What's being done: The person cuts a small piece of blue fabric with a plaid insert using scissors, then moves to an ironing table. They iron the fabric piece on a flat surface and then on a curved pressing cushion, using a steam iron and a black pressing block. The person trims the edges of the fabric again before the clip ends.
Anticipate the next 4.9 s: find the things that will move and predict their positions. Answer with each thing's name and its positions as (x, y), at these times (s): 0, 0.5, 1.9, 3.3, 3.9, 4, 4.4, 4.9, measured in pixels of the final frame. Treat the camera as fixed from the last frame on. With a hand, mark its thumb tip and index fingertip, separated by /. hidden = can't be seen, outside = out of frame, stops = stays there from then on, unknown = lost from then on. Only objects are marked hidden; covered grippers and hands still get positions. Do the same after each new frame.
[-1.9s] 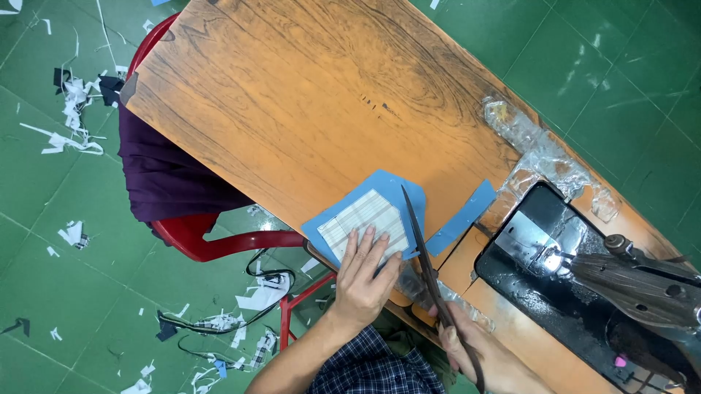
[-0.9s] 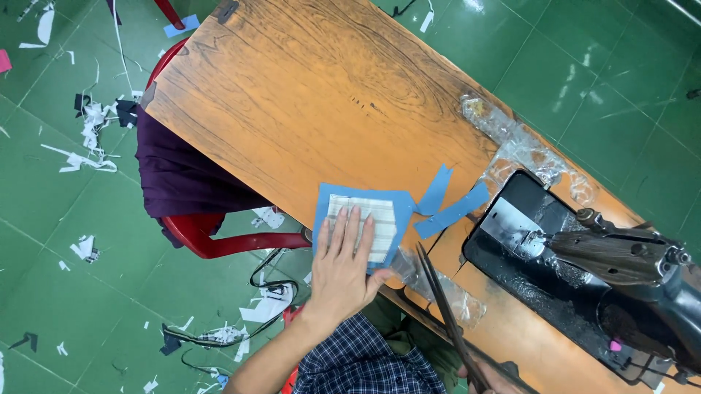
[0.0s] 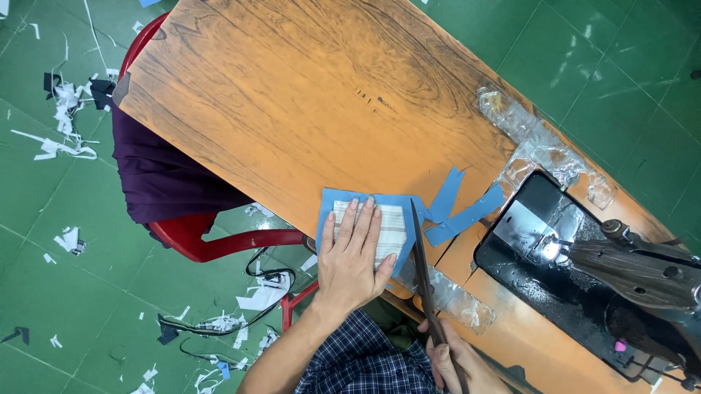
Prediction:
blue fabric piece with plaid insert: (369, 228) (369, 228) (356, 218) (352, 221) (360, 225) stops
large dark tailor's scissors: (426, 287) (429, 287) (429, 314) (431, 301) (454, 311) (453, 312) (430, 287) (422, 278)
left hand: (395, 254)/(379, 208) (396, 255)/(380, 209) (399, 279)/(380, 236) (401, 252)/(400, 250) (401, 259)/(404, 256) stops
right hand: (432, 338)/(413, 331) (443, 339)/(423, 333) (467, 355)/(444, 367) (442, 353)/(426, 357) (456, 353)/(458, 356) (462, 341)/(456, 355) (448, 346)/(425, 339) (427, 329)/(409, 327)

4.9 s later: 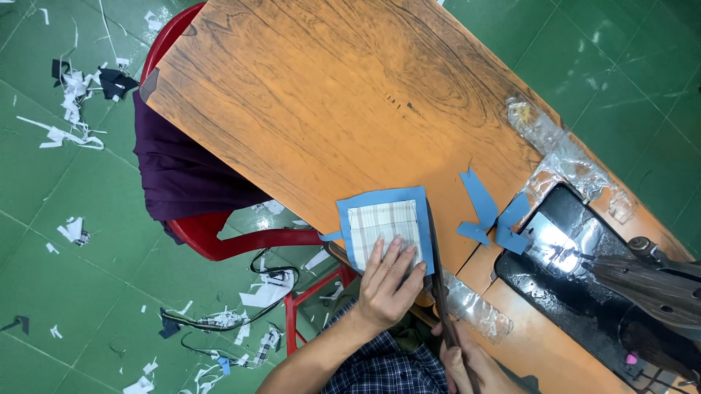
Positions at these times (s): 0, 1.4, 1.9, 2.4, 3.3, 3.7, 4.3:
blue fabric piece with plaid insert: (384, 229) (396, 216) (401, 243) (383, 229) outside (432, 388) outside
large dark tailor's scissors: (440, 287) (533, 358) (519, 376) (510, 389) (517, 361) (482, 277) outside
red plastic armchair: (208, 232) (208, 232) (208, 232) (208, 232) (208, 232) (265, 212) (185, 198)
dark purple cloth: (184, 173) (184, 173) (184, 173) (184, 173) (184, 173) (207, 161) (123, 235)
left hand: (421, 268)/(422, 265) (456, 256)/(435, 200) outside (383, 197)/(372, 164) outside (181, 187)/(140, 178) (85, 265)/(83, 263)
right hand: (447, 339)/(425, 335) (496, 381)/(495, 361) unknown

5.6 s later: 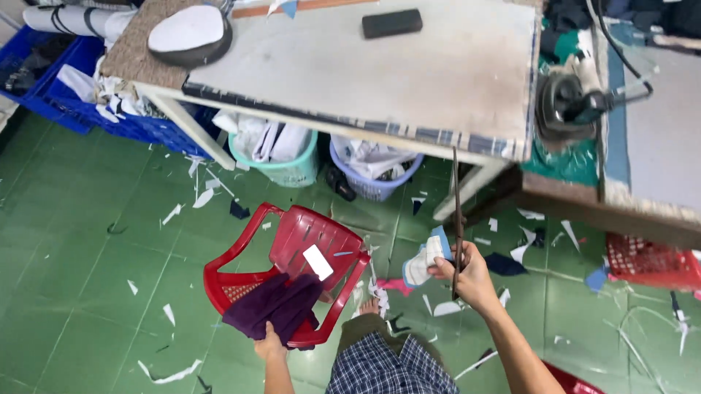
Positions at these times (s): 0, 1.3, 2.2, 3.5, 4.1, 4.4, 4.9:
blue fabric piece with plaid insert: (427, 258) (398, 75) (393, 6) (380, 17) (385, 56) (383, 65) (384, 58)
large dark tailor's scissors: (458, 224) (465, 26) stops
red plastic armchair: (290, 274) (267, 194) stops
dark purple cloth: (274, 306) (255, 221) stops
left hand: (266, 319)/(261, 330) (387, 83)/(388, 78) (398, 40)/(396, 30) (370, 16)/(374, 23) (386, 77)/(385, 76) (394, 87)/(393, 87) (395, 77)/(393, 76)
right hand: (438, 260)/(449, 251) (456, 74)/(457, 54) (409, 31)/(405, 33) (399, 41)/(400, 50) (414, 80)/(410, 80) (410, 94)/(403, 87) (408, 81)/(397, 79)

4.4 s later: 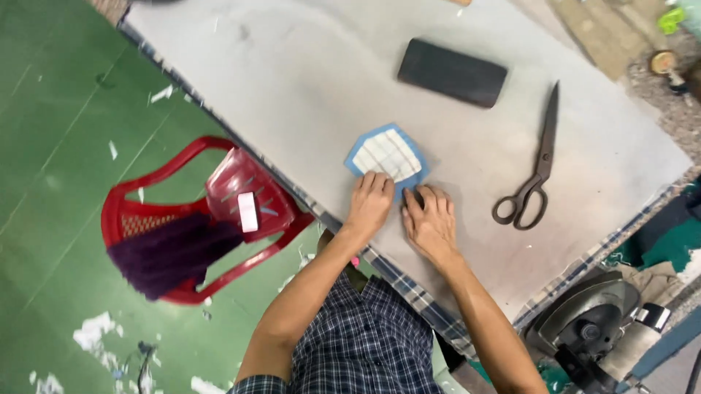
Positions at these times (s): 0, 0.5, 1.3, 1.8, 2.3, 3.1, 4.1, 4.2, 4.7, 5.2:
blue fabric piece with plaid insert: (387, 159) (384, 161) (389, 162) (389, 175) (387, 143) (391, 138) (386, 150) (386, 150) (386, 150) (382, 163)
large dark tailor's scissors: (542, 164) (542, 164) (542, 164) (542, 164) (542, 164) (542, 164) (548, 169) (560, 162) stops
steam iron: (597, 331) (597, 331) (597, 331) (597, 331) (597, 331) (597, 331) (597, 331) (593, 332) (585, 330) (457, 238)
left hand: (392, 186)/(388, 187) (391, 188)/(389, 186) (398, 188)/(388, 182) (385, 155)/(375, 145) (363, 156)/(360, 158) (372, 202)/(381, 163) (509, 250)/(541, 221) (533, 244)/(558, 211) (384, 229)/(390, 188) (390, 142)/(399, 101)
right hand: (405, 209)/(404, 190) (406, 201)/(394, 187) (410, 209)/(403, 187) (526, 303)/(539, 294) (393, 207)/(416, 197) (393, 162)/(410, 138) (557, 360)/(621, 378) (576, 367)/(618, 377) (615, 325)/(620, 333) (448, 229)/(476, 244)

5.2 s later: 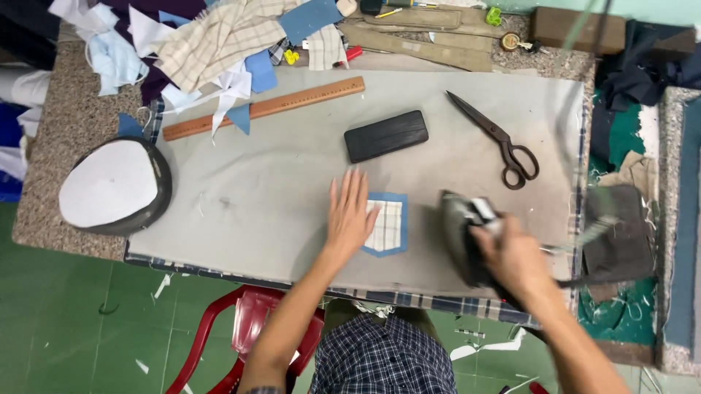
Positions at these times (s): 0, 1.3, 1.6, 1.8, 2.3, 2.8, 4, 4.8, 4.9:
blue fabric piece with plaid insert: (383, 224) (431, 240) (374, 237) (375, 237) (370, 225) stops
large dark tailor's scissors: (499, 138) (499, 138) (499, 138) (499, 138) (499, 138) (498, 135) (403, 279) (397, 286) (386, 286)
steam iron: (479, 241) (491, 237) (493, 239) stops
left hand: (379, 207)/(367, 176) (397, 253)/(410, 253) (358, 200)/(363, 191) (368, 230)/(357, 208) (352, 217)/(339, 201) (342, 235)/(330, 224) (356, 241)/(353, 238) (332, 229)/(327, 230) (322, 226)/(319, 228)
right hand: (468, 240)/(495, 236) (490, 213)/(512, 215) (493, 214)/(516, 215) (493, 214)/(516, 215) (387, 247)/(390, 225) (516, 167)/(518, 156) (406, 317)/(405, 306) (406, 326)/(398, 314) (398, 324)/(387, 318)

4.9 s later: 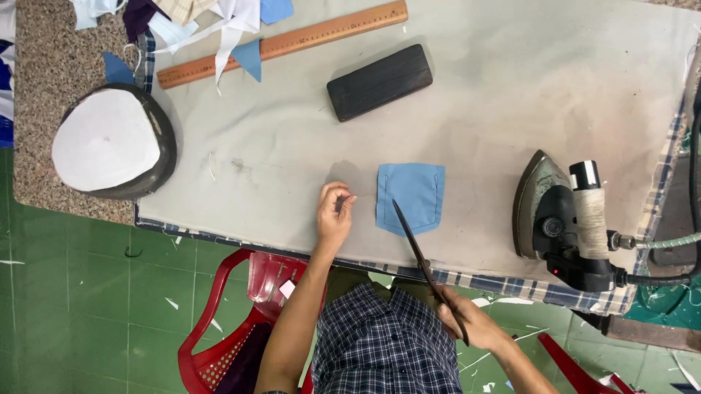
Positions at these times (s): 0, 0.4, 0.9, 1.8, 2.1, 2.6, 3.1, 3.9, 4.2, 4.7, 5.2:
large dark tailor's scissors: (424, 265) (412, 254) (482, 176) (494, 96) (528, 79) stops
steam iron: (561, 221) (561, 221) (561, 221) (556, 217) (557, 220) (523, 216) (433, 208) (435, 213) (432, 221) (433, 222) (432, 216)
black pressing block: (379, 82) (379, 82) (379, 82) (379, 82) (379, 82) (380, 71) (357, 39) stops
left hand: (353, 196)/(349, 197) (351, 196)/(348, 196) (258, 201)/(245, 198) (502, 174)/(492, 134) (524, 155)/(518, 111) (401, 108)/(398, 70) (377, 81)/(374, 38) (374, 81)/(374, 39) (374, 78)/(374, 38) (374, 78)/(373, 39) (375, 79)/(370, 34)
right hand: (439, 310)/(422, 296) (435, 294)/(412, 285) (451, 214)/(464, 218) (555, 208)/(584, 193) (561, 204)/(584, 186) (518, 212)/(542, 190) (430, 194)/(452, 210) (441, 193)/(459, 210) (440, 204)/(456, 220) (442, 207)/(466, 208) (432, 201)/(456, 217)

